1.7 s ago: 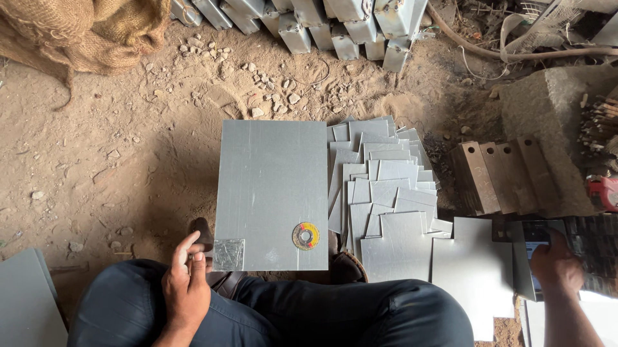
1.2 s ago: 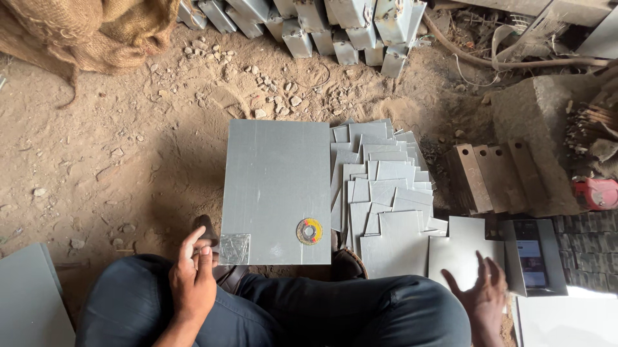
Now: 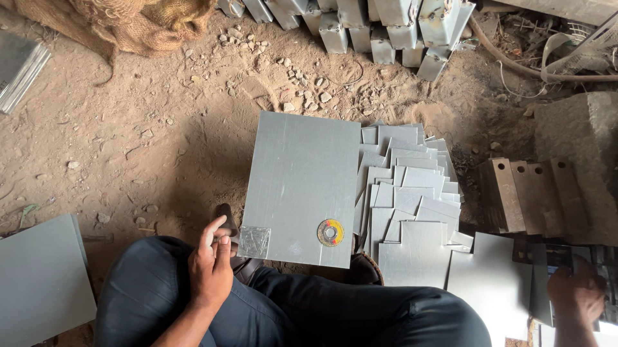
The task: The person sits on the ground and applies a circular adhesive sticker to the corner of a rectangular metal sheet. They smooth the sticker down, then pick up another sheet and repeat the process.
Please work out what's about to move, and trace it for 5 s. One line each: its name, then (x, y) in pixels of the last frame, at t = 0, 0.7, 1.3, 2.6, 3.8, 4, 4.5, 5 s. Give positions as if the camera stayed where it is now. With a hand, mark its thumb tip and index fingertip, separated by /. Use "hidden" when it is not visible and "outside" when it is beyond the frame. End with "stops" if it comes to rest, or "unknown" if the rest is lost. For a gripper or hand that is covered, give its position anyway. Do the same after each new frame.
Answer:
grey metal sheet with notched corners: (491, 284) (483, 282) (518, 294) (493, 285) (493, 285) (493, 285) (495, 282) (516, 288)
right hand: (567, 261)/(580, 254) (446, 287)/(486, 265) (504, 299)/(533, 267) (564, 251)/(567, 247) (569, 258)/(569, 250) (575, 261)/(575, 252) (466, 289)/(490, 278) (508, 303)/(520, 291)

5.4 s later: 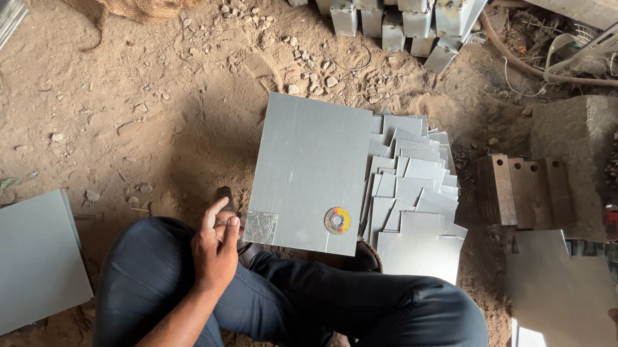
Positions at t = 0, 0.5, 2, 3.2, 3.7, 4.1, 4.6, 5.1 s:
rectangular grey metal sheet with scribe marks: (311, 173) (311, 173) (319, 172) (315, 177) (325, 182) (331, 177) (330, 174) (326, 175)
grey metal sheet with notched corners: (562, 287) (559, 286) (544, 312) stops
small abrasive disc with yellow label: (337, 221) (337, 221) (338, 232) (339, 222) (360, 229) (363, 233) (307, 229) (304, 235)
small square metal template: (260, 227) (260, 227) (260, 227) (268, 225) (277, 225) (284, 222) (282, 224) (279, 228)
left hand: (236, 219)/(227, 201) (237, 218)/(229, 200) (260, 200)/(271, 196) (277, 214)/(286, 212) (257, 202)/(289, 208) (286, 213)/(296, 213) (286, 213)/(298, 216) (283, 217)/(296, 219)
right hand: (561, 298)/(574, 295) (569, 301)/(587, 294) (335, 253)/(333, 234) (347, 229)/(351, 222) (366, 235)/(369, 226) (367, 238)/(366, 226) (297, 239)/(305, 216) (289, 237)/(300, 221)

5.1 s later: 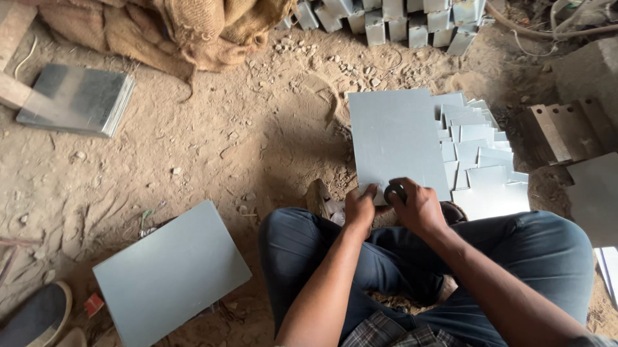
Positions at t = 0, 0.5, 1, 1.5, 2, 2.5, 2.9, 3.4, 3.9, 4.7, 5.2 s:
small abrasive disc with yellow label: (395, 194) (395, 191) (395, 184) (394, 179) (392, 178) (402, 191) (396, 199) (394, 201) (394, 225) (391, 179) (392, 182)
right hand: (390, 192)/(393, 180) (389, 191)/(396, 179) (390, 184)/(395, 173) (390, 178)/(394, 168) (388, 178)/(392, 166) (399, 193)/(403, 178) (393, 204)/(398, 186) (389, 201)/(392, 186) (389, 225)/(391, 209) (387, 178)/(390, 165) (388, 182)/(390, 169)

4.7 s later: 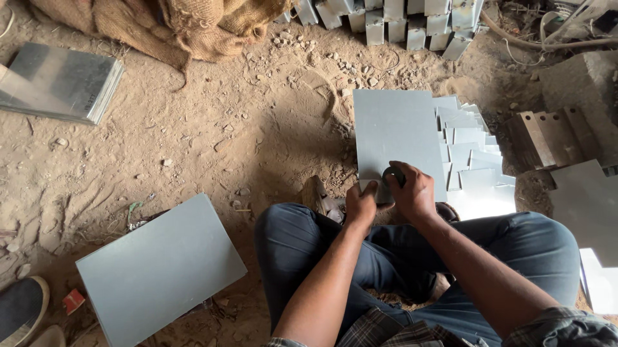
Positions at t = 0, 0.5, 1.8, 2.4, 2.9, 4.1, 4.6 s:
small abrasive disc with yellow label: (393, 176) (394, 179) (380, 167) (381, 166) (381, 169) (355, 171) (352, 175)
right hand: (389, 175)/(392, 162) (390, 179)/(392, 167) (378, 172)/(376, 162) (380, 170)/(376, 163) (376, 173)/(373, 163) (361, 173)/(355, 165) (356, 177)/(349, 169)

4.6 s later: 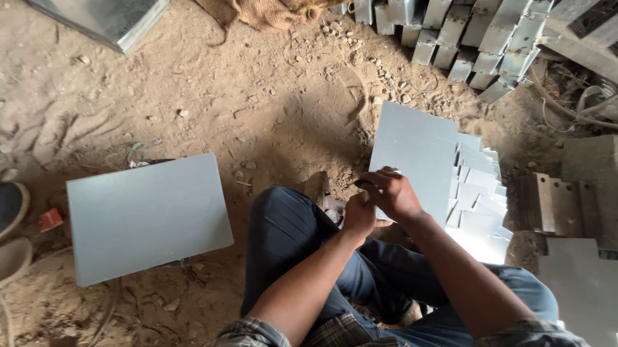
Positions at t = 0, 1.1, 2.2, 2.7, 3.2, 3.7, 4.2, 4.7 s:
rectangular grey metal sheet with scribe marks: (411, 164) (415, 165) (414, 165) (417, 168) (427, 175) (435, 176) (486, 159) (502, 166)
small abrasive disc with yellow label: (365, 184) (371, 182) (400, 203) (398, 245) (408, 246) (432, 236) (481, 244) (515, 256)
small square metal template: hidden (372, 199) (376, 205) (377, 199) (370, 205) (377, 211) (364, 200) (369, 202)
left hand: (378, 194)/(385, 197) (380, 195)/(388, 199) (379, 195)/(385, 198) (391, 204)/(384, 198) (381, 207)/(379, 202) (384, 213)/(384, 209) (366, 197)/(367, 196) (372, 198)/(373, 199)
right hand: (368, 188)/(363, 178) (372, 185)/(370, 177) (395, 203)/(402, 199) (394, 246)/(395, 233) (416, 223)/(404, 229) (444, 216)/(440, 219) (510, 227)/(497, 211) (551, 236)/(517, 209)

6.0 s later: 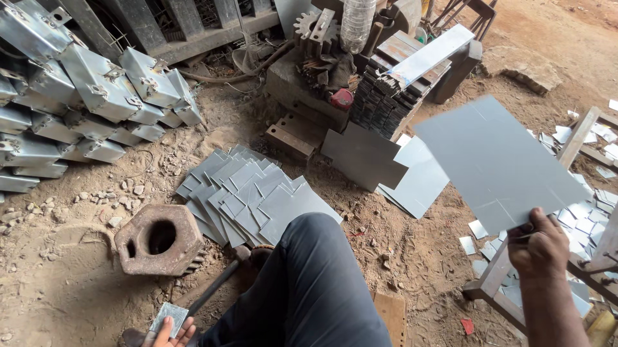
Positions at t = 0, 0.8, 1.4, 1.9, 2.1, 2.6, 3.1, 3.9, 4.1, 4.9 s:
rectangular grey metal sheet with scribe marks: (498, 162) (433, 189) (415, 179) hidden hidden hidden hidden hidden hidden hidden
small square metal template: (169, 320) (162, 321) (163, 321) (122, 341) outside outside outside outside outside outside
left hand: (169, 310)/(176, 302) (160, 320)/(166, 315) (160, 322)/(164, 317) (109, 341)/(111, 331) outside outside outside outside outside outside
right hand: (542, 209)/(538, 206) (426, 214)/(417, 215) (391, 209)/(384, 208) (334, 180)/(327, 179) (262, 210)/(255, 215) outside outside outside outside outside

